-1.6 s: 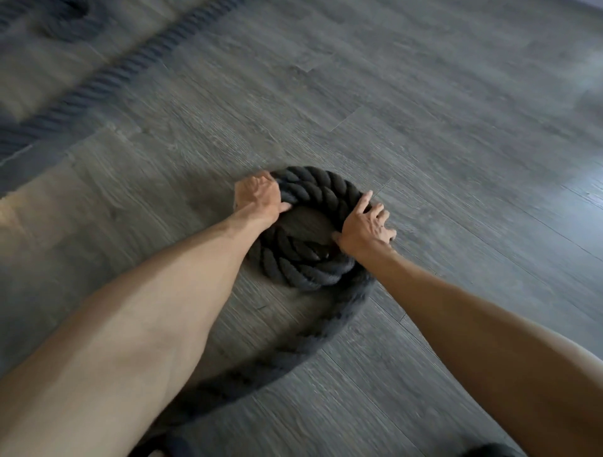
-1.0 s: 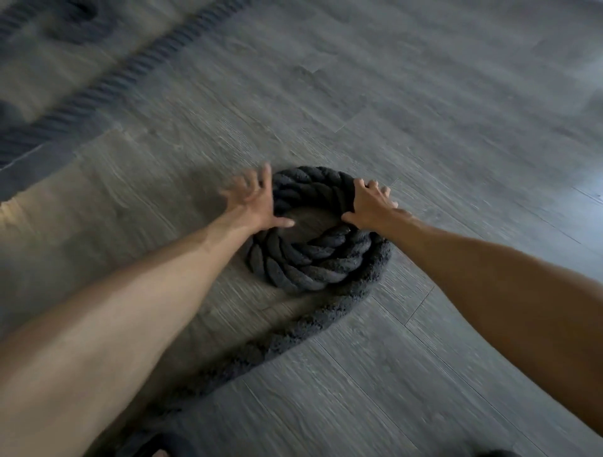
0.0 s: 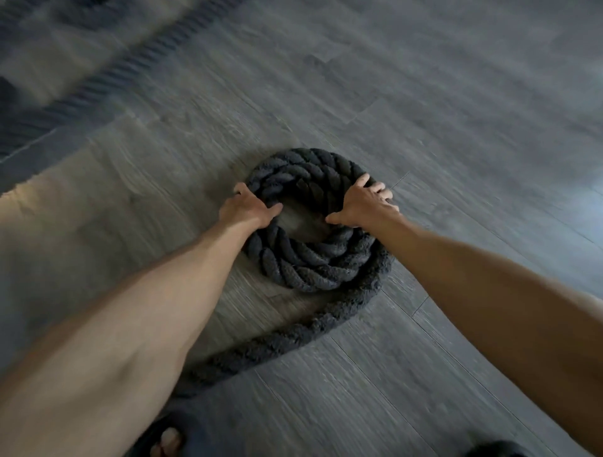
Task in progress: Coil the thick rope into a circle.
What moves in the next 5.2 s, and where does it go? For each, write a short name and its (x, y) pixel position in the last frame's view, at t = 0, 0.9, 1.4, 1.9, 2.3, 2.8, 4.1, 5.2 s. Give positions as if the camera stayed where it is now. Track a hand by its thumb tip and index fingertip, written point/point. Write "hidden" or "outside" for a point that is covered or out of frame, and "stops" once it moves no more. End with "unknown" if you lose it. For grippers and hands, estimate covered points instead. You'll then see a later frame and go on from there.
thick black battle rope: (318, 254) (335, 262) (337, 253) (357, 273) (352, 254) (356, 250) (344, 250) (349, 237)
left hand: (281, 203)/(236, 190) (324, 216)/(295, 153) (327, 208)/(282, 162) (342, 205)/(306, 161) (322, 204)/(272, 179) (354, 189)/(336, 147) (338, 178)/(304, 141) (331, 181)/(294, 133)
right hand: (327, 220)/(368, 173) (351, 222)/(387, 172) (358, 213)/(384, 166) (369, 213)/(398, 174) (376, 210)/(407, 178) (364, 199)/(371, 154) (349, 223)/(383, 191) (370, 203)/(421, 185)

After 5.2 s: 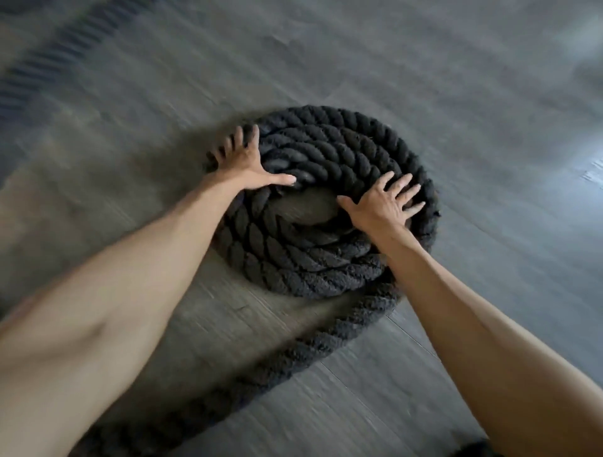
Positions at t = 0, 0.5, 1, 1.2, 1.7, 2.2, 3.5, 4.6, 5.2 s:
thick black battle rope: (320, 236) (336, 237) (334, 238) (332, 241) (331, 247) (329, 246) (344, 188) (334, 131) (353, 79)
left hand: (295, 177)/(252, 125) (303, 211)/(241, 195) (333, 172)/(309, 128) (331, 170)/(305, 129) (308, 200)/(261, 177) (292, 177)/(245, 141) (278, 166)/(241, 151) (295, 95)/(251, 66) (309, 72)/(257, 72)
right hand: (340, 198)/(393, 174) (357, 166)/(377, 139) (378, 178)/(423, 162) (356, 197)/(409, 170) (342, 178)/(369, 129) (359, 206)/(403, 181) (367, 169)/(406, 158) (340, 113)/(390, 108) (362, 74)/(382, 39)

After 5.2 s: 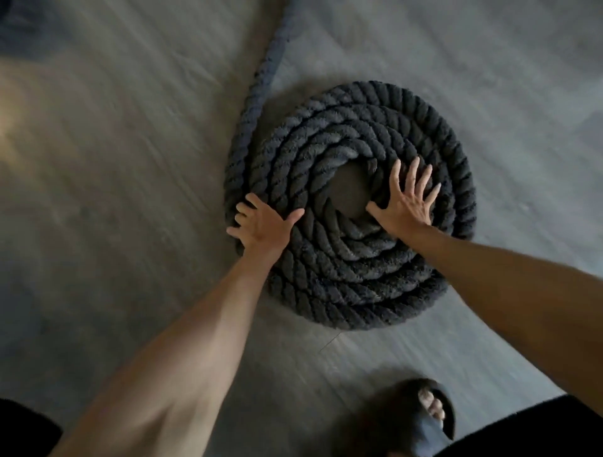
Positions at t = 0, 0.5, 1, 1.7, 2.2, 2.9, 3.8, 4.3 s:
thick black battle rope: (351, 217) (366, 183) (370, 178) (385, 122) (409, 83) (423, 56) (427, 3) outside
left hand: (301, 209)/(245, 195) (309, 199)/(263, 193) (363, 105)/(341, 48) (367, 68)/(336, 24) (364, 32)/(314, 14) outside outside outside
right hand: (364, 206)/(396, 165) (380, 167)/(395, 120) (380, 167)/(429, 163) (411, 127)/(448, 100) (426, 54)/(438, 13) (435, 41)/(478, 39) outside outside

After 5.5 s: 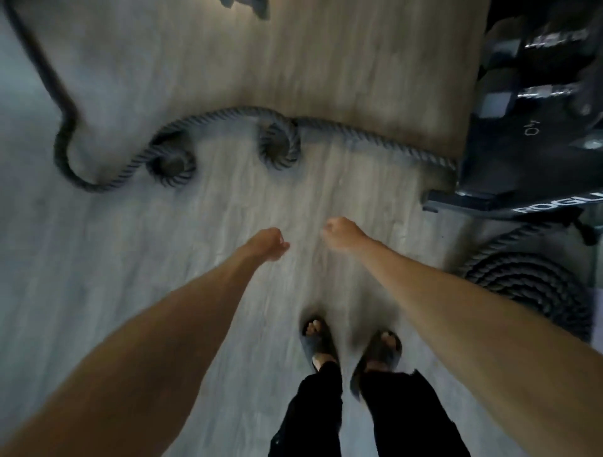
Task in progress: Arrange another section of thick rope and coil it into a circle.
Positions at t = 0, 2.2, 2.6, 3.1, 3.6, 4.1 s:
thick black battle rope: (283, 132) (238, 105) (193, 120) (110, 152) (2, 127) outside
left hand: (287, 241)/(278, 246) (250, 129)/(241, 134) (209, 145)/(205, 143) (146, 168)/(144, 176) (60, 162)/(17, 156) (13, 142)/(22, 159)

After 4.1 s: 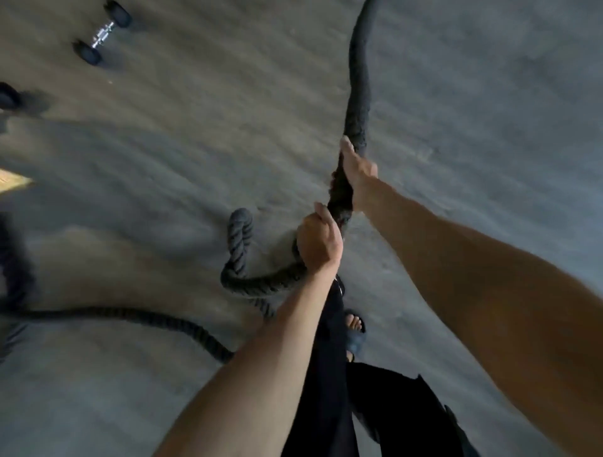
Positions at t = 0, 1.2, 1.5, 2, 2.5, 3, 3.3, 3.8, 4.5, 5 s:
thick black battle rope: (339, 205) (253, 303) (248, 314) (215, 367) (161, 379) (129, 411) (84, 454) (91, 449) outside outside
left hand: (316, 204)/(324, 223) (224, 323)/(233, 306) (235, 341)/(227, 316) (227, 357)/(222, 351) (140, 376)/(156, 362) (103, 454)/(129, 412) outside/(118, 441) (114, 455)/outside (106, 427)/(112, 405) outside
right hand: (337, 139)/(335, 168) (283, 264)/(297, 271) (296, 274)/(292, 278) (226, 366)/(212, 366) (201, 368)/(199, 357) (178, 395)/(168, 383) (120, 437)/(102, 441) (107, 428)/(134, 409) outside outside

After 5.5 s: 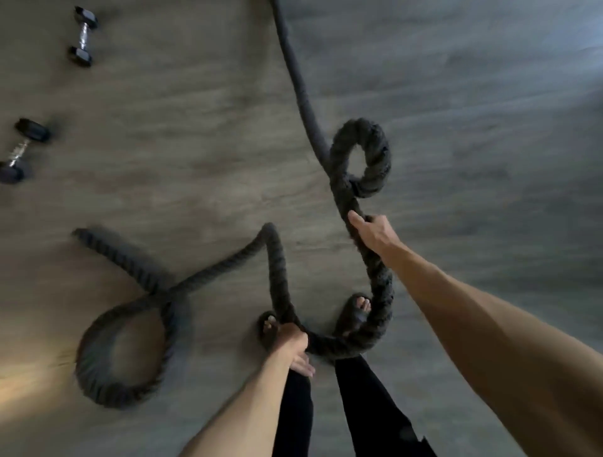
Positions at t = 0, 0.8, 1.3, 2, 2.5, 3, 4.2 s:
thick black battle rope: (375, 292) (316, 263) (347, 207) (337, 291) (351, 300) (354, 258) outside
left hand: (297, 337)/(290, 347) (304, 183)/(321, 213) (358, 209)/(330, 211) (342, 220)/(336, 243) (344, 284)/(331, 324) (320, 241)/(344, 277) outside/(267, 446)
right hand: (345, 207)/(354, 233) (307, 244)/(310, 276) (298, 258)/(304, 253) (365, 267)/(338, 272) (391, 259)/(353, 273) (338, 306)/(357, 302) outside

